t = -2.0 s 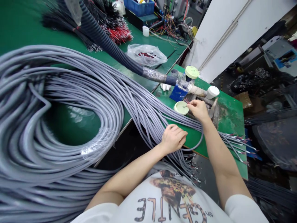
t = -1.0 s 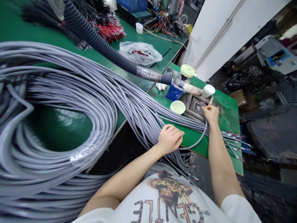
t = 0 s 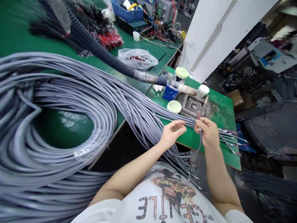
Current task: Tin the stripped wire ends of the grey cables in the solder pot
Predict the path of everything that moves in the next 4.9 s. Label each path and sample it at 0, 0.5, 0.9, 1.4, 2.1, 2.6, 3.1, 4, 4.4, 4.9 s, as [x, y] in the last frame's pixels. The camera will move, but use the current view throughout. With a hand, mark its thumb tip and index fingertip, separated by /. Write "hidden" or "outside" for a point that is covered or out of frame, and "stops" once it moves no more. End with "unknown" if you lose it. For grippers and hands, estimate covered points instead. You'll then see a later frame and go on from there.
grey cable with stripped wire ends: [200, 140] [197, 140] [197, 139] [199, 145] [194, 145] [193, 143] [213, 122] [203, 117] [218, 113] [214, 113]
left hand: [185, 129]/[185, 125] [191, 126]/[192, 130] [193, 134]/[199, 132] [200, 139]/[201, 139] [194, 134]/[193, 135] [186, 126]/[189, 127] [174, 126]/[176, 126] stops
right hand: [196, 121]/[198, 126] [194, 138]/[195, 130] [195, 137]/[198, 125] [203, 129]/[199, 131] [198, 133]/[196, 135] [194, 139]/[189, 134] [198, 104]/[194, 100] [185, 99]/[183, 98] [207, 98]/[204, 96] [207, 100]/[205, 99]

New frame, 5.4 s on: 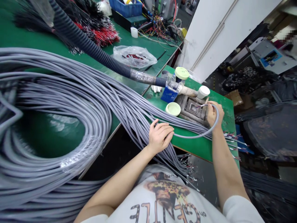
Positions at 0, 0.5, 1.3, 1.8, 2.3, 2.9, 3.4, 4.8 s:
grey cable with stripped wire ends: [217, 120] [188, 159] [190, 172] [190, 173] [213, 179] hidden hidden hidden
grey cable with stripped wire ends: hidden hidden hidden hidden hidden [207, 129] [210, 152] [182, 161]
left hand: [172, 133]/[174, 131] [189, 148]/[191, 157] [190, 159]/[188, 166] [190, 158]/[190, 165] [202, 156]/[202, 154] [214, 134]/[211, 131] [197, 169]/[194, 163] [181, 149]/[180, 145]
right hand: [209, 106]/[207, 104] [192, 167]/[184, 166] [193, 179]/[185, 178] [193, 180]/[185, 178] [217, 188]/[208, 180] [213, 169]/[206, 160] [211, 162]/[202, 157] [180, 161]/[176, 165]

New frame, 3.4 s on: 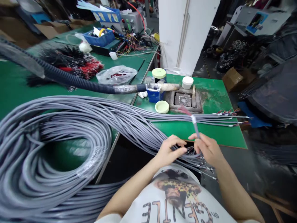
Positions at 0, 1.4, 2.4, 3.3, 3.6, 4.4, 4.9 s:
grey cable with stripped wire ends: [197, 131] [173, 146] [172, 145] [180, 150] [177, 147] [190, 126] [190, 123]
left hand: [187, 149]/[186, 146] [167, 135]/[168, 133] [165, 135]/[165, 137] [170, 135]/[170, 137] [166, 132]/[166, 134] [166, 128]/[168, 127] [166, 128]/[168, 127]
right hand: [198, 139]/[191, 138] [172, 147]/[172, 152] [170, 146]/[174, 156] [175, 136]/[174, 143] [170, 130]/[167, 133] [161, 102]/[168, 107] [163, 102]/[168, 106]

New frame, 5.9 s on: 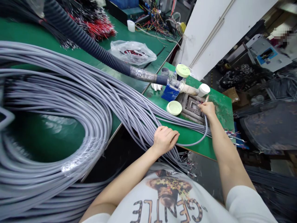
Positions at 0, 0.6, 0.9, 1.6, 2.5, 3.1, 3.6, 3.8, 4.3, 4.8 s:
grey cable with stripped wire ends: [206, 129] [212, 135] [212, 153] [210, 161] [202, 143] [200, 165] [196, 180] [193, 175] stops
left hand: [177, 135]/[178, 134] [178, 135]/[178, 134] [182, 135]/[182, 134] [201, 140]/[198, 136] [196, 134]/[195, 132] [199, 152]/[202, 152] [200, 169]/[200, 171] [195, 163]/[196, 167] [193, 164]/[194, 166] [193, 166]/[195, 166]
right hand: [199, 105]/[200, 108] [204, 107]/[205, 114] [203, 123]/[204, 133] [201, 136]/[203, 147] [201, 142]/[195, 138] [204, 146]/[200, 150] [209, 134]/[209, 137] [205, 140]/[202, 140] [202, 136]/[199, 140] [203, 139]/[203, 144]

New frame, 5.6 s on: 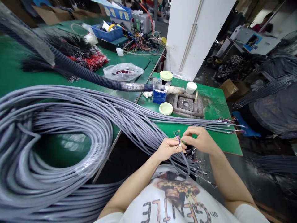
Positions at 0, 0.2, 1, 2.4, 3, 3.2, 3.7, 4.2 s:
grey cable with stripped wire ends: [185, 159] [186, 158] [187, 141] [200, 105] [210, 102] [209, 103] [211, 104] [189, 144]
left hand: [183, 149]/[185, 150] [185, 150]/[186, 150] [168, 126]/[175, 127] [158, 127]/[158, 122] [159, 128]/[159, 123] [159, 128]/[159, 123] [159, 128]/[159, 123] [177, 130]/[183, 133]
right hand: [183, 136]/[186, 140] [179, 136]/[182, 142] [179, 135]/[174, 130] [176, 96]/[175, 96] [194, 94]/[193, 95] [194, 94]/[192, 96] [196, 96]/[193, 95] [194, 150]/[187, 149]

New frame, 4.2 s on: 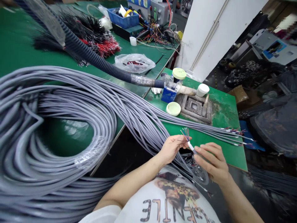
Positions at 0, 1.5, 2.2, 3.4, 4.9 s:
grey cable with stripped wire ends: [196, 154] [199, 166] [198, 163] [195, 164] [201, 160]
left hand: [185, 136]/[190, 140] [199, 150]/[194, 152] [193, 144]/[191, 148] [190, 143]/[187, 144] [193, 144]/[190, 144]
right hand: [200, 161]/[194, 159] [197, 166]/[197, 170] [198, 161]/[194, 164] [194, 161]/[194, 169] [195, 143]/[196, 145]

